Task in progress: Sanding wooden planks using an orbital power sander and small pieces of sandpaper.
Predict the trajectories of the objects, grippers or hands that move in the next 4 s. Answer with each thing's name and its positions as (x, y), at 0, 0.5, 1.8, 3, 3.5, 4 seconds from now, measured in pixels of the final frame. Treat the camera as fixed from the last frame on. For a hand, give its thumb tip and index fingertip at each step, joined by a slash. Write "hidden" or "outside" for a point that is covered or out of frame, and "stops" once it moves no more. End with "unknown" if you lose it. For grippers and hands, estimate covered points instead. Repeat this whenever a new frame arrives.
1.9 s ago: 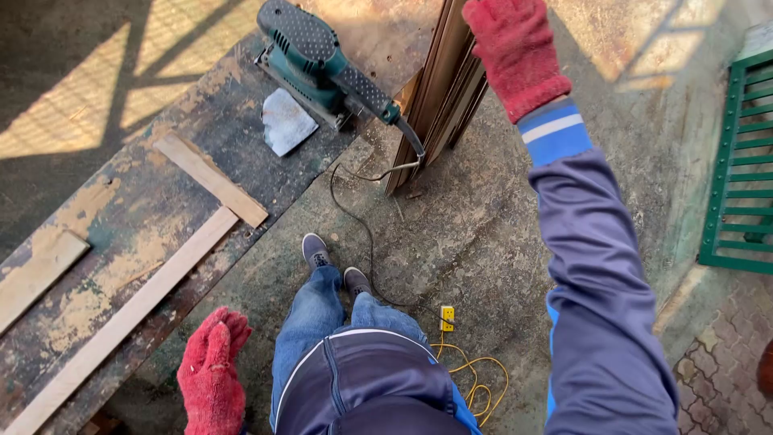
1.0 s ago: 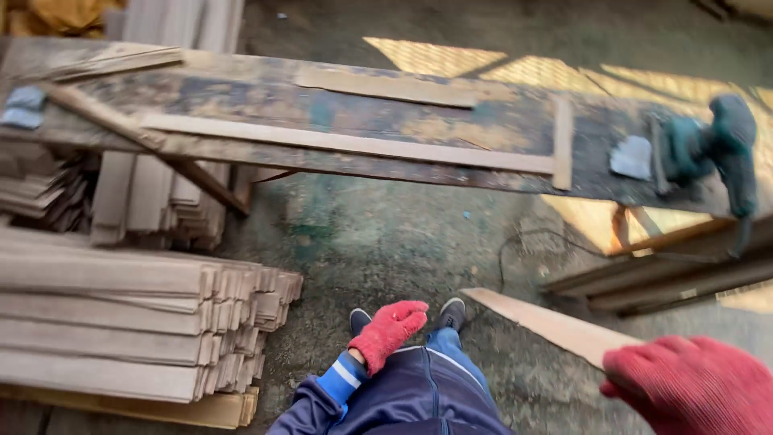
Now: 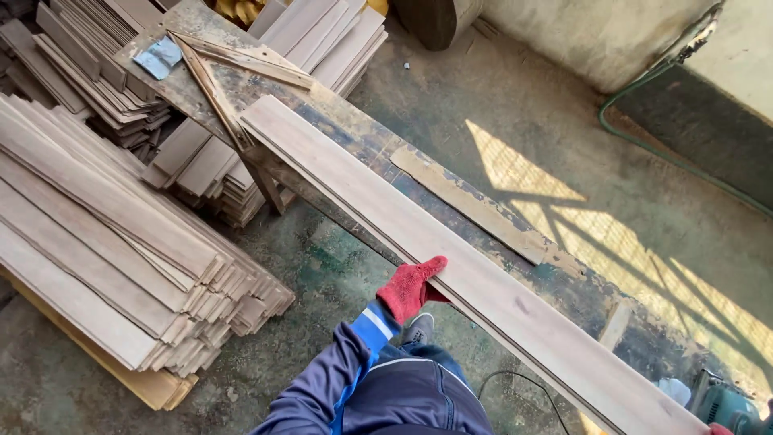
long pale grooved wooden plank: (465, 272) (432, 230) (397, 228) (406, 217) stops
teal and black orbital power sander: (728, 408) (728, 408) (728, 408) outside (680, 358) (417, 252)
left hand: (454, 254)/(442, 260) (450, 236)/(447, 253) (463, 254)/(449, 211) (497, 289)/(481, 262) (554, 365)/(554, 351) (450, 287)/(461, 283)
right hand: (757, 409)/(739, 398) (648, 347)/(656, 346) (545, 303)/(582, 289) outside (682, 420)/(680, 414) (444, 296)/(447, 294)

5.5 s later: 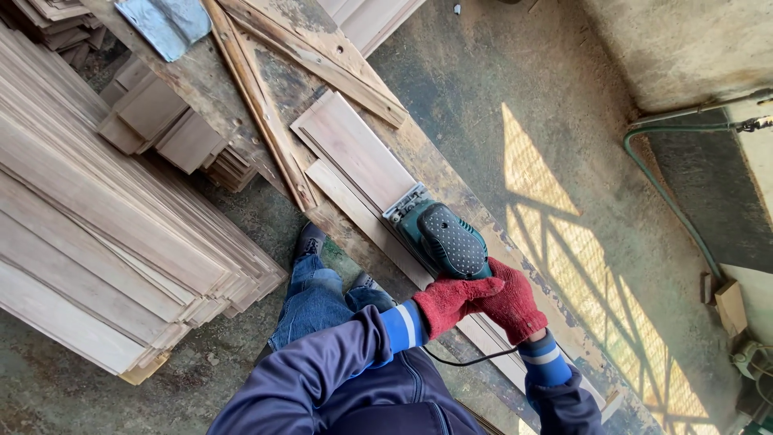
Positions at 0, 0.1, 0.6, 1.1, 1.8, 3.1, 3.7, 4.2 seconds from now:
teal and black orbital power sander: (443, 238) (431, 227) (377, 166) (331, 115) (412, 211) (477, 290) (387, 207) (334, 132)
left hand: (499, 282)/(487, 266) (489, 272)/(477, 256) (441, 205)/(427, 190) (399, 149)/(386, 141) (470, 253)/(453, 237) (534, 339)/(519, 324) (446, 249)/(430, 230) (394, 171)/(381, 160)
right hand: (475, 278)/(474, 278) (466, 268)/(464, 268) (413, 197)/(408, 199) (373, 152)/(370, 154) (441, 248)/(444, 247) (513, 341)/(510, 334) (415, 257)/(422, 246) (370, 173)/(367, 171)

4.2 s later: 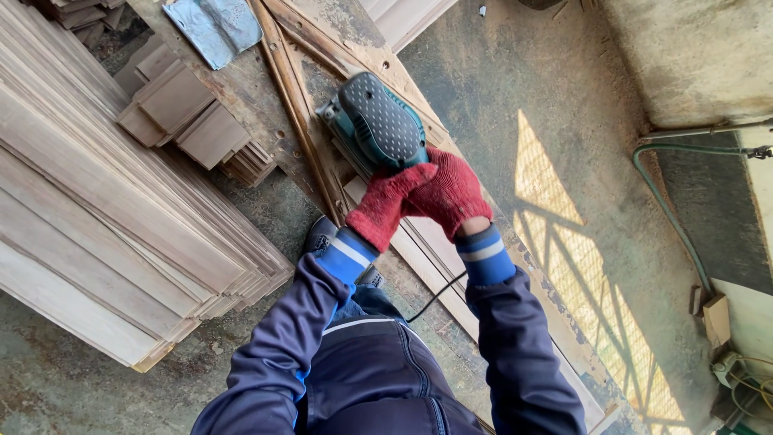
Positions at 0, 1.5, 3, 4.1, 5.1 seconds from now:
teal and black orbital power sander: (374, 123) (500, 299) (452, 254) (356, 120) (503, 334)
left hand: (434, 170)/(414, 154) (553, 361)/(538, 339) (511, 303)/(495, 292) (418, 155)/(406, 148) (560, 388)/(534, 360)
right hand: (414, 172)/(407, 168) (511, 363)/(522, 344) (471, 326)/(482, 287) (387, 177)/(401, 158) (513, 403)/(524, 360)

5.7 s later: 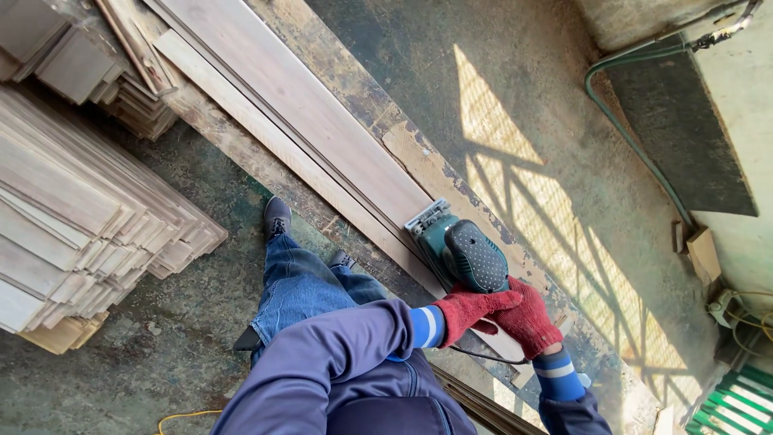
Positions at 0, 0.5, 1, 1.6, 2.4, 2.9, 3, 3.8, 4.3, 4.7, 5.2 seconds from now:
teal and black orbital power sander: (460, 251) (410, 205) (323, 129) (229, 42) (358, 151) (434, 221) (444, 234) (409, 203) (309, 114) (239, 41) outside
left hand: (512, 302)/(514, 298) (467, 246)/(461, 241) (385, 164)/(383, 162) (291, 61)/(298, 76) (417, 172)/(404, 178) (495, 255)/(476, 266) (500, 266)/(487, 286) (465, 231)/(442, 231) (372, 141)/(365, 157) (292, 62)/(299, 83) outside/(244, 10)
right hand: (484, 294)/(486, 290) (436, 248)/(438, 246) (358, 169)/(361, 175) (270, 95)/(289, 86) (374, 194)/(397, 188) (451, 259)/(460, 257) (459, 274)/(468, 272) (433, 274)/(439, 231) (316, 146)/(332, 146) (263, 87)/(281, 80) (223, 21)/(245, 33)

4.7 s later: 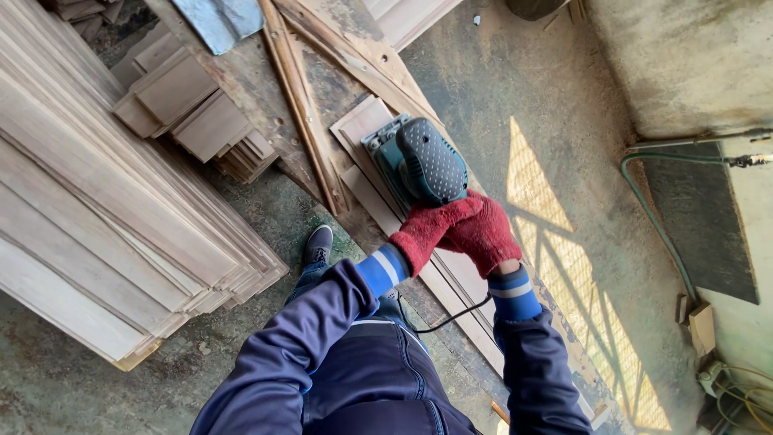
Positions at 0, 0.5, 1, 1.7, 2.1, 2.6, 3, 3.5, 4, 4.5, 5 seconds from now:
teal and black orbital power sander: (418, 161) (396, 104) (439, 176) (542, 341) (570, 377) (547, 359) (507, 309) (489, 319) (544, 389) (580, 424) (580, 409)
left hand: (474, 200)/(452, 195) (460, 146)/(443, 150) (502, 227)/(481, 213) (590, 394)/(565, 374) outside/(588, 420) (581, 412)/(566, 396) (529, 353)/(510, 332) (488, 341)/(492, 331) (596, 432)/(558, 405) outside outside
right hand: (441, 217)/(449, 203) (422, 157)/(431, 161) (463, 226)/(468, 225) (553, 390)/(555, 382) (570, 426)/(570, 423) (556, 419)/(558, 408) (540, 380)/(539, 377) (509, 373)/(512, 373) outside/(555, 427) outside outside

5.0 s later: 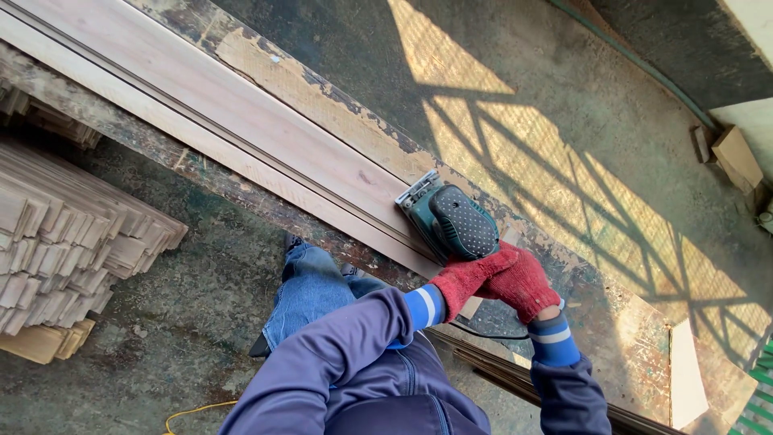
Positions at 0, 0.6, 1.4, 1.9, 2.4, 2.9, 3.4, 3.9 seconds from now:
teal and black orbital power sander: (451, 220) (352, 155) (391, 178) (478, 237) (506, 256) (434, 227) (338, 176) (264, 109)
left hand: (502, 245)/(497, 253) (418, 169)/(395, 179) (458, 198)/(429, 206) (551, 281)/(520, 273) (559, 291)/(544, 304) (488, 253)/(481, 259) (417, 189)/(396, 200) (324, 120)/(324, 126)
right hand: (477, 273)/(482, 257) (381, 203)/(393, 190) (413, 239)/(428, 212) (493, 286)/(503, 281) (527, 304)/(534, 306) (458, 294)/(470, 261) (354, 208)/(369, 210) (293, 155)/(309, 145)

